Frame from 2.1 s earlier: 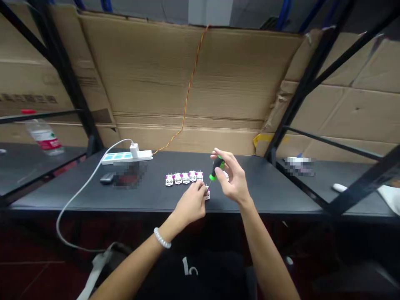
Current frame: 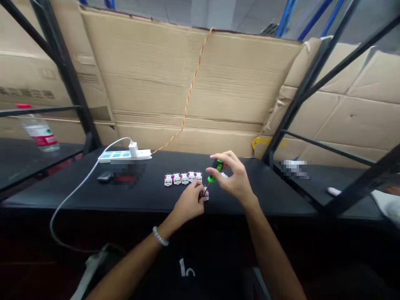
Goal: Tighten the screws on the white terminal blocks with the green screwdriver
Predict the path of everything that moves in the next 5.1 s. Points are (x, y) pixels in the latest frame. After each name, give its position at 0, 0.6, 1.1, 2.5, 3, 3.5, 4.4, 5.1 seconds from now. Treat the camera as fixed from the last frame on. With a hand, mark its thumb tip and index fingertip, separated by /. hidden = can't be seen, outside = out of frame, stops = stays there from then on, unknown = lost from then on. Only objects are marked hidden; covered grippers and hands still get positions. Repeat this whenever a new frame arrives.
green and black screwdriver: (214, 173) (212, 172) (212, 172) (210, 172) (210, 171) (212, 173) (211, 172) (278, 168)
left hand: (201, 198)/(205, 199) (202, 198)/(207, 198) (202, 198)/(206, 198) (203, 198)/(207, 198) (202, 198)/(207, 198) (203, 198)/(208, 198) (202, 198)/(207, 199) (215, 177)/(218, 178)
right hand: (210, 169)/(209, 157) (215, 168)/(208, 151) (211, 170)/(206, 154) (209, 171)/(204, 154) (212, 169)/(203, 151) (209, 171)/(204, 154) (208, 171)/(204, 157) (289, 163)/(300, 154)

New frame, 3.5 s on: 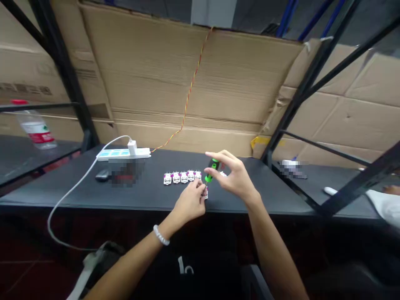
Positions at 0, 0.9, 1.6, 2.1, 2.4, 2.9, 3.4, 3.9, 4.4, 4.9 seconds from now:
green and black screwdriver: (211, 172) (211, 171) (276, 168) (275, 168) (275, 169) (272, 168) (263, 169) (255, 169) (232, 174) (226, 175)
left hand: (202, 197)/(207, 197) (201, 197)/(206, 198) (214, 176)/(217, 177) (217, 175)/(220, 175) (219, 176)/(216, 176) (204, 188)/(206, 192) (204, 193)/(207, 198) stops
right hand: (208, 169)/(204, 153) (208, 170)/(204, 156) (288, 163)/(298, 153) (283, 164)/(294, 153) (283, 164)/(294, 153) (278, 165)/(288, 154) (264, 168)/(276, 155) (259, 168)/(268, 153) (235, 171)/(241, 157) (228, 173)/(232, 156)

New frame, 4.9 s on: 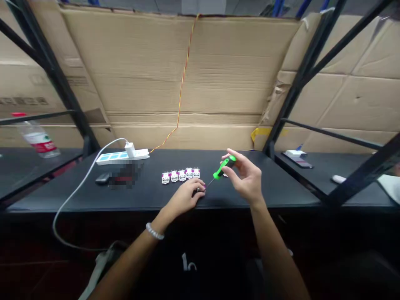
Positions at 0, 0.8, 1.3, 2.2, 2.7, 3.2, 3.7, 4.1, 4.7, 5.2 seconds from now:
green and black screwdriver: (221, 170) (220, 170) (212, 166) (209, 168) (206, 167) (206, 169) (205, 167) stops
left hand: (204, 193)/(205, 195) (203, 192)/(205, 195) (203, 192)/(206, 195) (203, 194)/(205, 195) (203, 194)/(206, 195) (203, 194)/(206, 195) (203, 195)/(206, 194) (202, 196)/(206, 193) (201, 195)/(206, 192) (196, 196)/(207, 192)
right hand: (222, 168)/(225, 151) (222, 168)/(226, 150) (209, 164)/(209, 146) (209, 164)/(206, 148) (204, 163)/(201, 144) (203, 164)/(200, 150) (206, 163)/(200, 144) (207, 163)/(201, 146) (202, 162)/(199, 145) (207, 163)/(199, 142)

